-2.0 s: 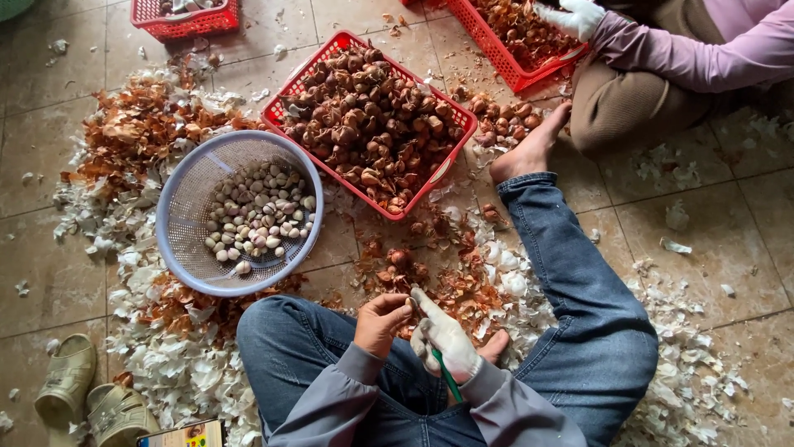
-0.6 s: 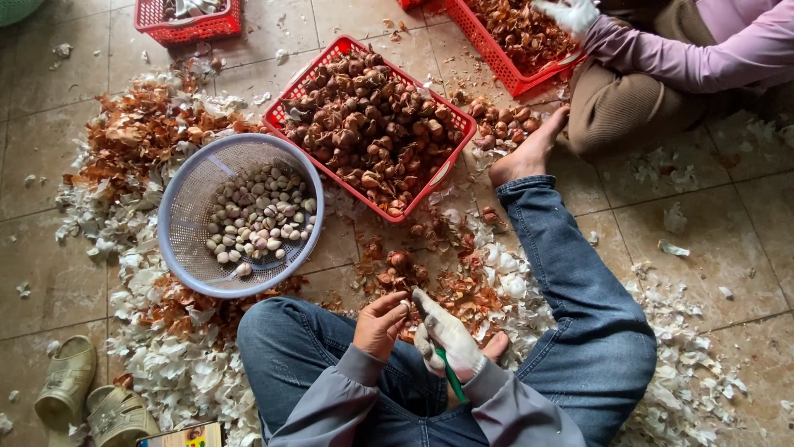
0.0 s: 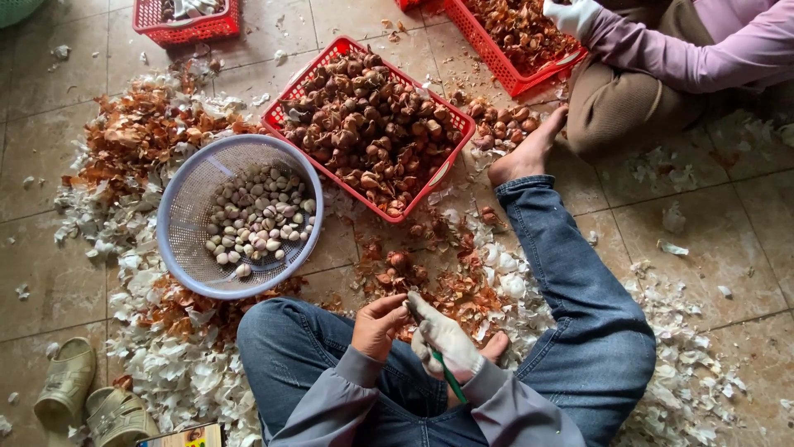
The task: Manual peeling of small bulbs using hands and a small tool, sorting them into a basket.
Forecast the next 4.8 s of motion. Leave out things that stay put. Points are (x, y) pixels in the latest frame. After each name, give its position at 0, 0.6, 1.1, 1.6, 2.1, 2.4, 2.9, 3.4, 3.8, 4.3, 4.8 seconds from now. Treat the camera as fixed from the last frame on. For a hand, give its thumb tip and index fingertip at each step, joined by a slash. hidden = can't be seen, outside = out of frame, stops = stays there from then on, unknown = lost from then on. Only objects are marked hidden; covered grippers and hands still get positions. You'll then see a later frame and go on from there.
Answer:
small knife with green handle: (439, 358) (442, 348) (440, 352) (458, 338) (454, 333) (443, 317) (448, 338) (435, 349) (435, 348) (435, 345) (452, 345)
small brown-skinned bulb: (419, 273) (419, 273) (419, 273) (419, 273) (420, 277) (418, 301) (409, 295) (408, 297) stops
left hand: (405, 310)/(403, 295) (402, 309)/(401, 294) (403, 310)/(399, 295) (346, 254)/(341, 242) (427, 278)/(425, 269) (417, 300)/(420, 303) (408, 296)/(408, 282) (412, 303)/(405, 282) (410, 302)/(407, 289) (409, 305)/(406, 294) (407, 302)/(409, 284)
right hand: (570, 109)/(546, 129) (565, 108)/(548, 125) (568, 111)/(543, 130) (575, 111)/(536, 127) (571, 112)/(536, 121) (574, 104)/(540, 115) (571, 109)/(546, 123) (570, 109)/(546, 126) (573, 107)/(548, 126) (572, 105)/(550, 124) (570, 109)/(545, 128)

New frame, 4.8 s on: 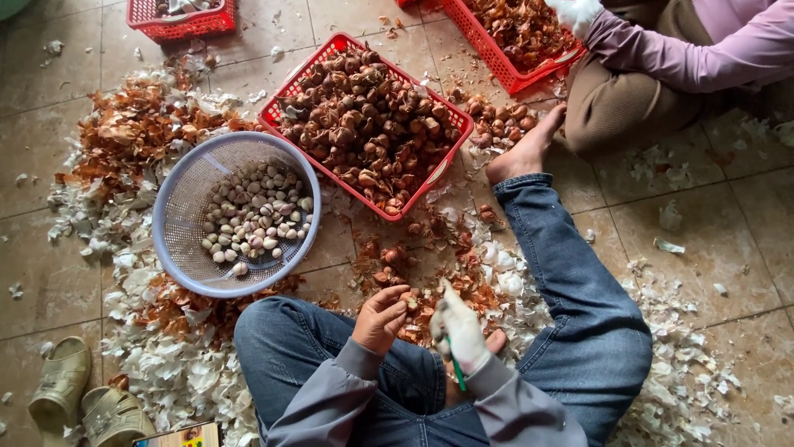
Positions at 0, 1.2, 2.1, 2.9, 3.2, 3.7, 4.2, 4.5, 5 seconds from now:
left hand: (404, 302)/(406, 284) (405, 312)/(402, 294) (411, 312)/(401, 286) (415, 312)/(404, 292) (396, 306)/(397, 286) (411, 307)/(404, 291) (418, 314)/(407, 296) (409, 310)/(407, 288) (399, 298)/(401, 285)

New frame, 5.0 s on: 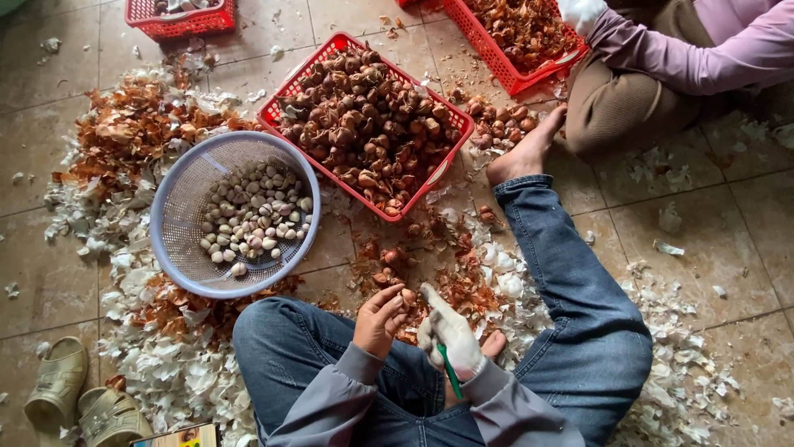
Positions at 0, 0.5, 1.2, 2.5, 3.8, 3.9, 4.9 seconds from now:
small knife with green handle: (442, 348) (432, 352) (448, 343) (441, 348) (446, 339) (452, 332) (438, 347)
left hand: (398, 299)/(400, 287) (409, 307)/(406, 291) (413, 313)/(408, 294) (404, 301)/(404, 290) stops

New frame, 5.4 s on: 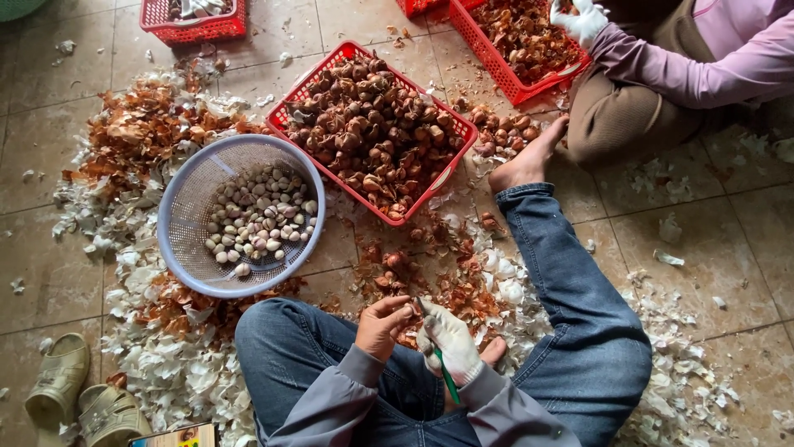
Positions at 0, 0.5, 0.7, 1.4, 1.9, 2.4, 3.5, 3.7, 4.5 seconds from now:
small knife with green handle: (438, 351) (439, 357) (442, 354) (442, 351) (442, 349) (435, 356) (439, 354) (448, 345) (459, 341)
left hand: (408, 311)/(407, 298) (408, 310)/(405, 297) (405, 310)/(405, 299) (406, 311)/(403, 297) (407, 313)/(403, 299) (415, 317)/(409, 301) (406, 314)/(405, 297) (404, 313)/(405, 296) (386, 273)/(405, 259)

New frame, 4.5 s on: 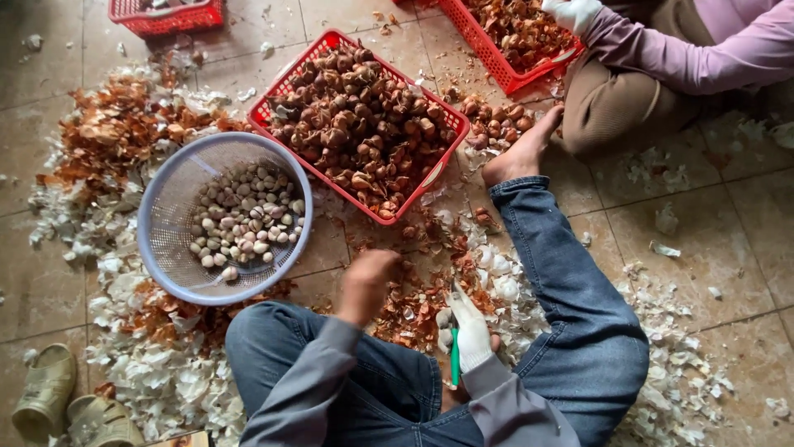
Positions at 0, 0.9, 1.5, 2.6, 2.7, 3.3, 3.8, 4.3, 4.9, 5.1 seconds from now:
small knife with green handle: (454, 334) (433, 364) (431, 370) (438, 375) (439, 377) (437, 370) (434, 377) (435, 371) (440, 374) (433, 376)
left hand: (378, 269)/(397, 254) (398, 318)/(398, 302) (405, 328)/(402, 317) (406, 322)/(405, 308) (407, 327)/(408, 313) (399, 323)/(400, 311) stops
right hand: (561, 109)/(534, 129) (570, 111)/(553, 121) (556, 109)/(557, 114) (559, 109)/(523, 127) (564, 111)/(548, 123) (569, 116)/(557, 125) (566, 115)/(552, 122) (569, 112)/(557, 121) stops

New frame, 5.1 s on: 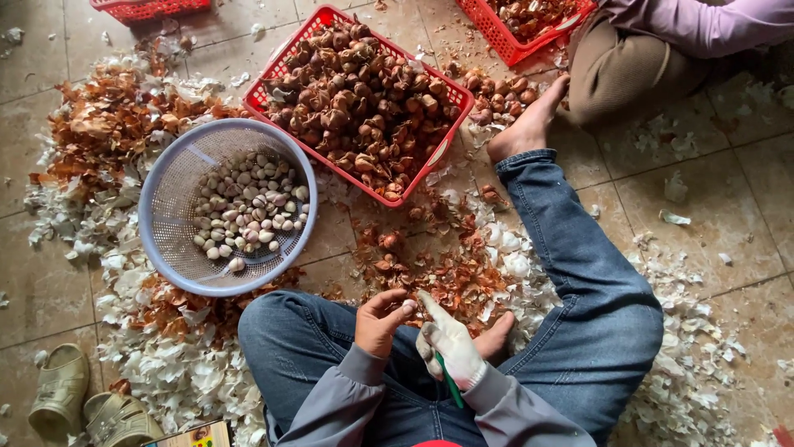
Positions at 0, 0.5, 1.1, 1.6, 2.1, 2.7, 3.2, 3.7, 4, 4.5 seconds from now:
small knife with green handle: (439, 356) (438, 357) (435, 355) (452, 342) (448, 339) (449, 338) (451, 331) (432, 349) (431, 349) (439, 350)
small brown-skinned bulb: hidden hidden hidden hidden hidden (424, 307) (406, 301) stops
left hand: (407, 310)/(403, 292) (415, 316)/(406, 309) (403, 301)/(407, 295) (335, 263)/(344, 268) (409, 243)/(422, 223) (429, 321)/(430, 306) (402, 305)/(407, 282) (407, 315)/(405, 294) stops

